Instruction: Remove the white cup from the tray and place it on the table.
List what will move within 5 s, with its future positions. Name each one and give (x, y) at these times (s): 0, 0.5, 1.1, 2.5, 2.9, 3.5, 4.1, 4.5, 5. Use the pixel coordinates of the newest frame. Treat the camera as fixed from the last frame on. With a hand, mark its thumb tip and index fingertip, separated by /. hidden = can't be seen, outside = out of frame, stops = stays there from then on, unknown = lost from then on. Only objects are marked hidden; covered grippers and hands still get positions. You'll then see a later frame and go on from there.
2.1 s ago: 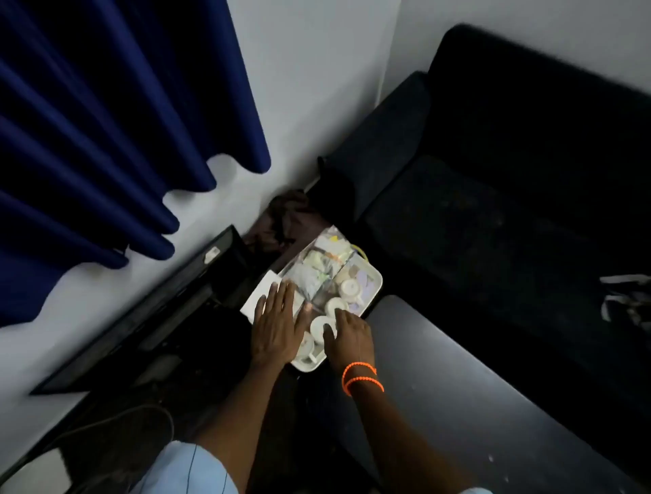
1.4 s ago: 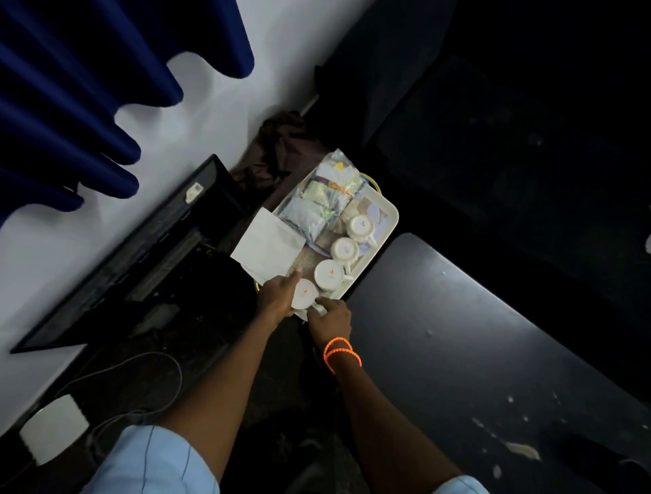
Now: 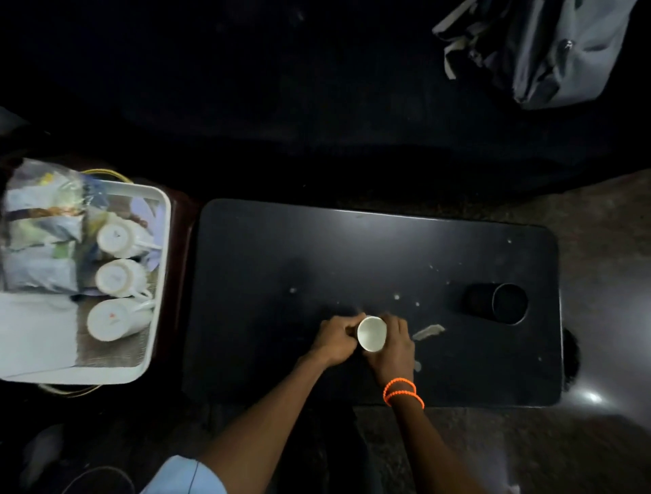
white mug: (117, 319) (117, 319) (114, 316) (335, 322) (344, 325) (334, 324) stops
small white teacup: (121, 278) (121, 278) (121, 278) (121, 278) (121, 278) (129, 275) (134, 285) (254, 304) (306, 340)
left hand: (355, 342)/(371, 322) (306, 333)/(316, 309) (98, 295)/(120, 308) (340, 341)/(330, 309) (347, 349)/(335, 303) (102, 267)/(112, 280) (116, 277)/(143, 263) (242, 293)/(258, 286) (303, 327)/(312, 320)
right hand: (361, 353)/(376, 324) (344, 359)/(373, 310) (104, 320)/(126, 296) (358, 317)/(352, 295) (366, 312)/(354, 293) (159, 286)/(159, 264) (152, 275)/(172, 259) (230, 319)/(263, 293) (289, 346)/(316, 340)

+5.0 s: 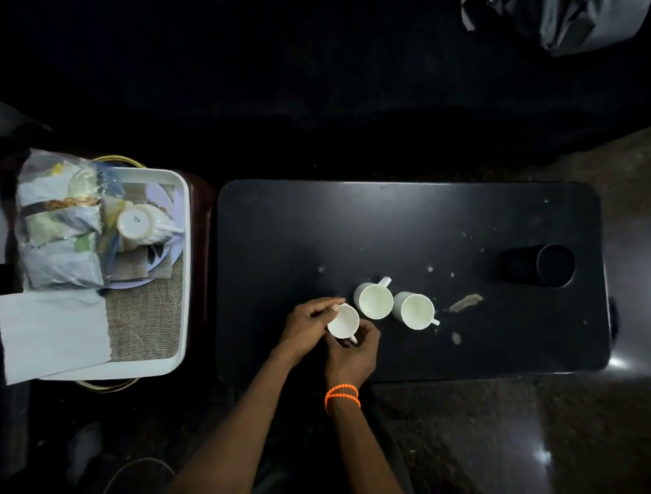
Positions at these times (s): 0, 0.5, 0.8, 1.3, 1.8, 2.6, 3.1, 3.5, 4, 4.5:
white mug: (414, 310) (414, 310) (414, 310) (414, 310) (414, 310) (414, 310) (414, 310) (410, 315) (423, 345) (427, 357)
small white teacup: (142, 224) (142, 224) (142, 224) (136, 226) (203, 235) (331, 262) stops
left hand: (336, 309)/(344, 301) (337, 304)/(343, 295) (236, 271)/(241, 263) (104, 226)/(138, 235) (183, 249)/(173, 230) (330, 285)/(318, 256) (359, 311)/(357, 297) (432, 352)/(401, 309) (424, 380)/(410, 328) (425, 394)/(410, 341)
right hand: (323, 329)/(352, 320) (327, 331)/(368, 330) (286, 327)/(308, 339) (122, 219)/(140, 202) (224, 223)/(219, 226) (339, 221)/(331, 249) (416, 284)/(412, 275) (428, 309)/(419, 316) (447, 333)/(427, 335) (455, 346)/(432, 345)

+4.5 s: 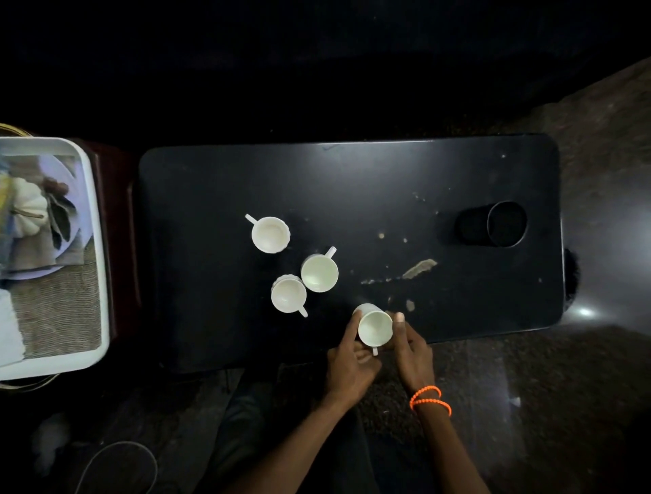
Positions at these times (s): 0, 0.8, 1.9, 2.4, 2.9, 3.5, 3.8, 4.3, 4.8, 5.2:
white mug: (319, 272) (319, 272) (319, 272) (319, 272) (323, 273) (364, 254) stops
small white teacup: (289, 294) (289, 294) (287, 340) stops
small white teacup: (271, 234) (271, 234) (271, 234) (271, 234) (271, 234) (271, 234) (271, 234) (271, 234) (269, 242) (277, 261)
left hand: (374, 363)/(360, 311) (287, 323)/(276, 281) (284, 363)/(290, 325) (282, 355)/(280, 319) (311, 270)/(318, 251) (352, 263)/(361, 241) (355, 264)/(368, 243) (294, 271)/(295, 254) (261, 264)/(270, 231) (264, 277)/(271, 244)
right hand: (400, 313)/(381, 313) (296, 314)/(309, 303) (297, 338)/(303, 323) (304, 333)/(309, 327) (351, 263)/(325, 270) (396, 231)/(366, 252) (396, 228)/(368, 245) (348, 230)/(354, 219) (292, 208)/(264, 227) (311, 236)/(278, 245)

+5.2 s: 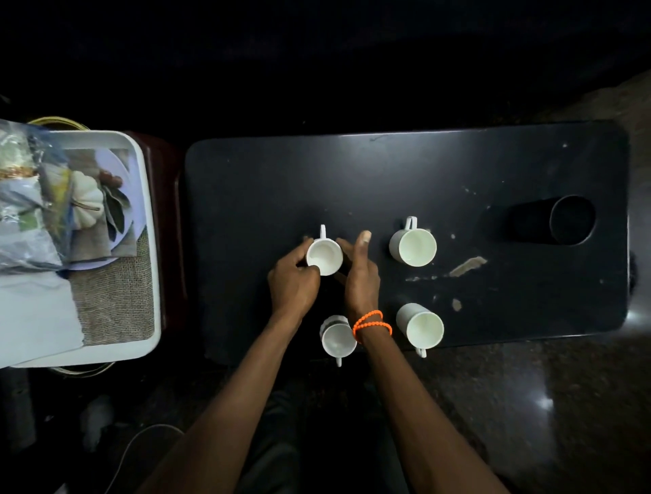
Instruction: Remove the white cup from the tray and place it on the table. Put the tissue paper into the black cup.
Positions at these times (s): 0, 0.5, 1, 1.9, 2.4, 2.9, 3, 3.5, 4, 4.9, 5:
white tissue paper: (39, 317) (39, 317) (39, 317) (39, 317) (39, 317) (39, 317) (39, 317) (39, 317) (18, 313) (266, 222) (312, 221)
left hand: (311, 272)/(318, 239) (311, 270)/(300, 243) (319, 323)/(325, 311) (380, 329)/(383, 307) (413, 332)/(409, 319) (228, 318)/(239, 304) (162, 317)/(167, 306) (10, 321)/(23, 314) outside/(24, 322) (242, 214)/(242, 208) (283, 213)/(275, 199)
right hand: (364, 231)/(327, 240) (372, 237)/(350, 236) (369, 290)/(346, 308) (451, 307)/(442, 307) (450, 314)/(442, 312) (258, 299)/(266, 269) (198, 292)/(204, 263) (31, 300)/(66, 282) (22, 313)/(30, 315) (275, 216)/(286, 190) (322, 227)/(332, 201)

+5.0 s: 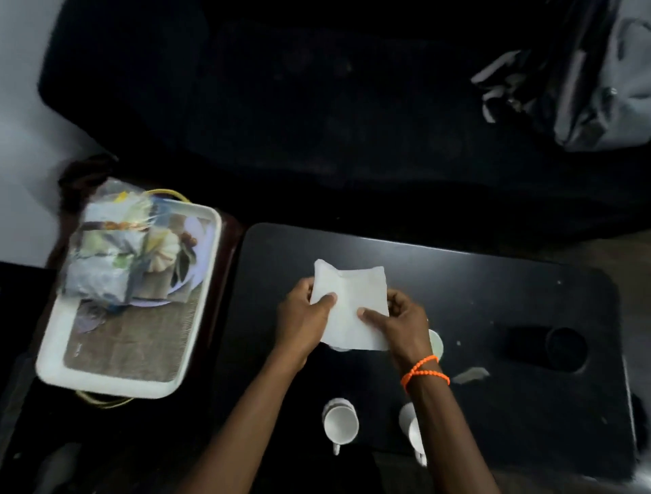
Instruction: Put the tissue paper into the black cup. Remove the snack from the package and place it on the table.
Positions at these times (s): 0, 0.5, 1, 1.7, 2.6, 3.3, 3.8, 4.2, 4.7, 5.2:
white tissue paper: (351, 306) (571, 370) (598, 367) (587, 365) (534, 413) stops
black cup: (552, 347) (552, 347) (552, 347) (557, 351) (503, 396) (509, 402) stops
clear zip bag of snacks: (112, 244) (112, 244) (112, 244) (112, 244) (112, 244) (112, 244) (112, 244) (112, 244) (141, 243) (155, 240)
left hand: (332, 294)/(328, 282) (568, 384)/(568, 353) (624, 394)/(619, 362) (564, 334)/(556, 336) (517, 383)/(508, 380) (519, 384)/(527, 395) (385, 300)/(389, 305) (141, 240)/(160, 246) (105, 244)/(88, 248) (120, 225)/(119, 234)
right hand: (359, 313)/(371, 294) (596, 388)/(596, 373) (622, 379)/(612, 358) (612, 357)/(616, 352) (596, 413)/(541, 397) (637, 405)/(580, 396) (419, 279)/(414, 279) (185, 242)/(194, 242) (160, 234)/(165, 235) (160, 203)/(128, 224)

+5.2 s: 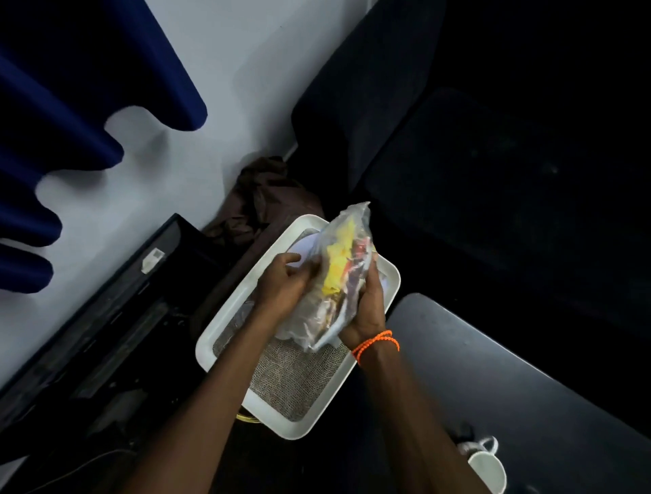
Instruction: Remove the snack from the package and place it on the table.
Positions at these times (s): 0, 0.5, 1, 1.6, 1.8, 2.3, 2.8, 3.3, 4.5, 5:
clear zip bag of snacks: (332, 277) (421, 378) (440, 423) (445, 421) (439, 412) (435, 411) (400, 390) (435, 409) (393, 429) (401, 427)
yellow snack packet: (339, 259) (443, 370) (443, 369) (440, 394) (431, 392) (419, 363) (505, 382) (509, 370) stops
green snack packet: hidden hidden hidden hidden hidden hidden (421, 423) (434, 438) (442, 412) (502, 355)
left hand: (320, 258)/(304, 259) (438, 360)/(408, 326) (449, 408)/(457, 399) (413, 380)/(417, 370) (410, 384)/(414, 371) (395, 380)/(406, 370) (370, 372)/(365, 367) (414, 388)/(401, 381) (366, 396)/(373, 381) (348, 400)/(352, 386)
right hand: (365, 253)/(321, 256) (464, 365)/(428, 358) (490, 405)/(461, 396) (528, 442)/(531, 429) (462, 424)/(460, 405) (419, 377)/(431, 356) (511, 393)/(515, 386) (484, 398)/(479, 387) (431, 444)/(440, 375) (495, 376)/(516, 347)

